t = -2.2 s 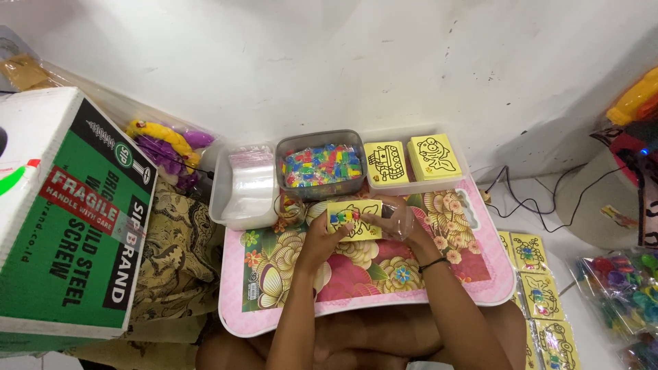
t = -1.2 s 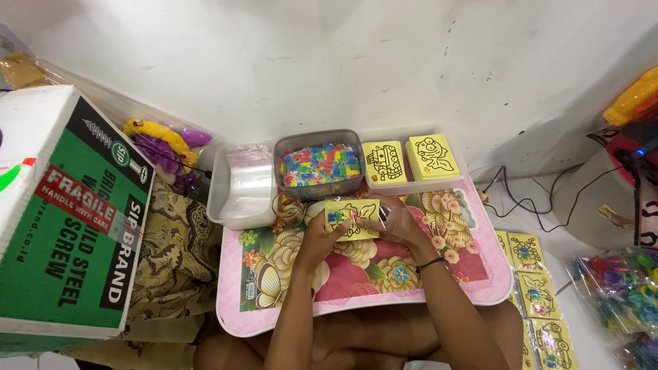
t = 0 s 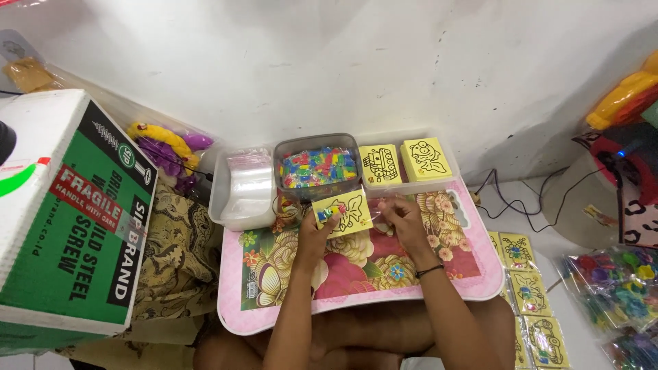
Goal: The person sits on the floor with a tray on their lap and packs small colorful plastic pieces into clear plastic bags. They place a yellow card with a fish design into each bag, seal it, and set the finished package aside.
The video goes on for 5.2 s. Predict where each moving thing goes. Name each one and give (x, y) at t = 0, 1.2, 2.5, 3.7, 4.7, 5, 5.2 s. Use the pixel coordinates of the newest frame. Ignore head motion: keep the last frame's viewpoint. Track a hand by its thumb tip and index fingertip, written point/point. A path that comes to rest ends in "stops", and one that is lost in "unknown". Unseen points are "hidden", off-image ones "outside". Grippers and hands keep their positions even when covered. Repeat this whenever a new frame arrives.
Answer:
yellow fish card with colorful pieces in a clear bag: (343, 214) (363, 222) (380, 201) (356, 216) (359, 222) (358, 227) (358, 228)
left hand: (338, 217)/(336, 210) (353, 224)/(349, 217) (323, 206)/(340, 203) (340, 220)/(337, 207) (346, 223)/(343, 212) (336, 215)/(335, 207) (336, 216)/(333, 205)
right hand: (378, 202)/(383, 218) (379, 206)/(380, 212) (401, 193)/(398, 195) (373, 212)/(373, 209) (375, 211)/(392, 175) (371, 217)/(383, 179) (370, 217)/(380, 180)

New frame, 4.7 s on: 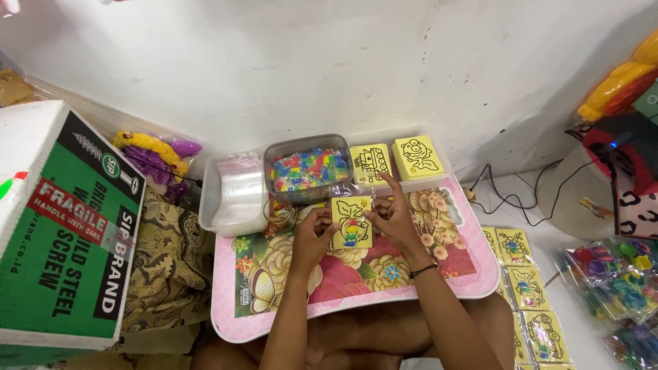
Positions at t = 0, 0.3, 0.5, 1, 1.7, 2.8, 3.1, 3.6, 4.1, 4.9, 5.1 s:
left hand: (338, 224)/(335, 213) (328, 217)/(327, 208) (328, 217)/(325, 206) (328, 218)/(324, 207) (329, 217)/(329, 201) (323, 212)/(328, 214) (321, 211)/(328, 216) (323, 217)/(328, 212) (321, 215)/(329, 217) (347, 223)/(347, 221) (348, 226)/(344, 226)
right hand: (367, 211)/(383, 173) (363, 217)/(374, 177) (362, 217)/(371, 179) (362, 218)/(370, 180) (361, 219)/(364, 192) (365, 208)/(362, 210) (366, 208)/(362, 211) (369, 210)/(365, 213) (369, 209)/(363, 210) (367, 207)/(369, 204) (350, 226)/(354, 227)

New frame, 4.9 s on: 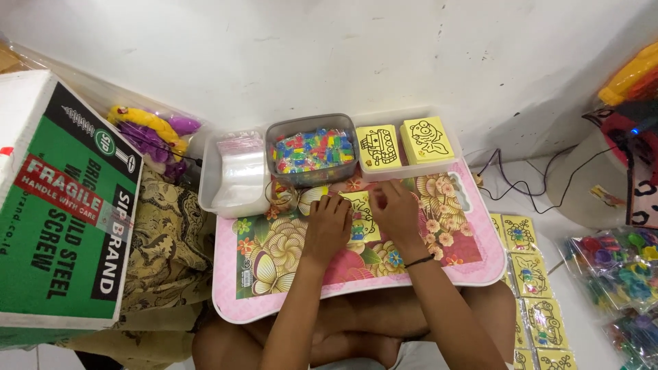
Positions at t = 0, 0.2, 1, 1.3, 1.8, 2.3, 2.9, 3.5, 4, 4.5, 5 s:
yellow fish card with colorful pieces in a clear bag: (359, 217) (354, 214) (351, 218) (350, 217) (354, 217) (356, 215) (358, 210) (416, 199) (554, 256) (533, 290) (508, 276)
left hand: (351, 209)/(350, 207) (351, 212)/(347, 212) (348, 210)/(347, 200) (348, 207)/(346, 193) (345, 211)/(340, 194) (334, 203)/(330, 188) (328, 202)/(326, 188) (309, 205)/(308, 191) (294, 224)/(292, 219) (295, 228)/(295, 223) (314, 224)/(313, 221)
right hand: (371, 193)/(373, 190) (353, 213)/(357, 214) (352, 209)/(352, 198) (350, 210)/(350, 194) (354, 210)/(356, 177) (370, 202)/(382, 168) (376, 194)/(385, 172) (439, 186)/(443, 179) (581, 254)/(586, 247) (552, 281)/(556, 278) (526, 269)/(527, 267)

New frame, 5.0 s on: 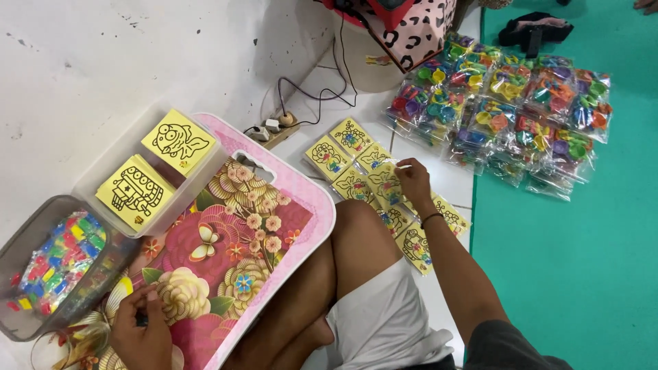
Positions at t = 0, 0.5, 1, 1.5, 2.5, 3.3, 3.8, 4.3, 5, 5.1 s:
yellow fish card with colorful pieces in a clear bag: (388, 185) (369, 188) (366, 193) (366, 189) (365, 188) (363, 185) (371, 187) stops
left hand: (153, 296)/(152, 292) (160, 291)/(159, 285) (165, 282)/(164, 277) stops
right hand: (396, 170)/(397, 166) (379, 176)/(381, 171) (367, 197)/(363, 178) (371, 197)/(369, 187) (372, 195)/(372, 189) (366, 196)/(367, 186) (378, 190)/(378, 190) (372, 193)/(375, 191) stops

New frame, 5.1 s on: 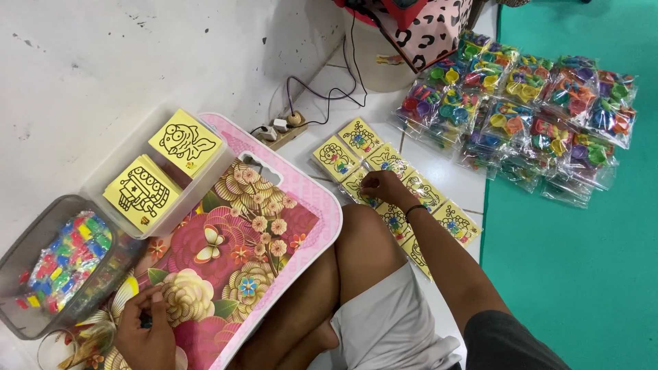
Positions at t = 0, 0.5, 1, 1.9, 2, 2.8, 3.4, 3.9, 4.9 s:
right hand: (362, 194)/(362, 187) (355, 198)/(353, 180) (354, 203)/(348, 177) (355, 201)/(347, 178) (355, 198)/(352, 176) (385, 178)/(385, 160) (392, 178)/(386, 163) (385, 178)/(381, 158) (369, 163)/(368, 135)

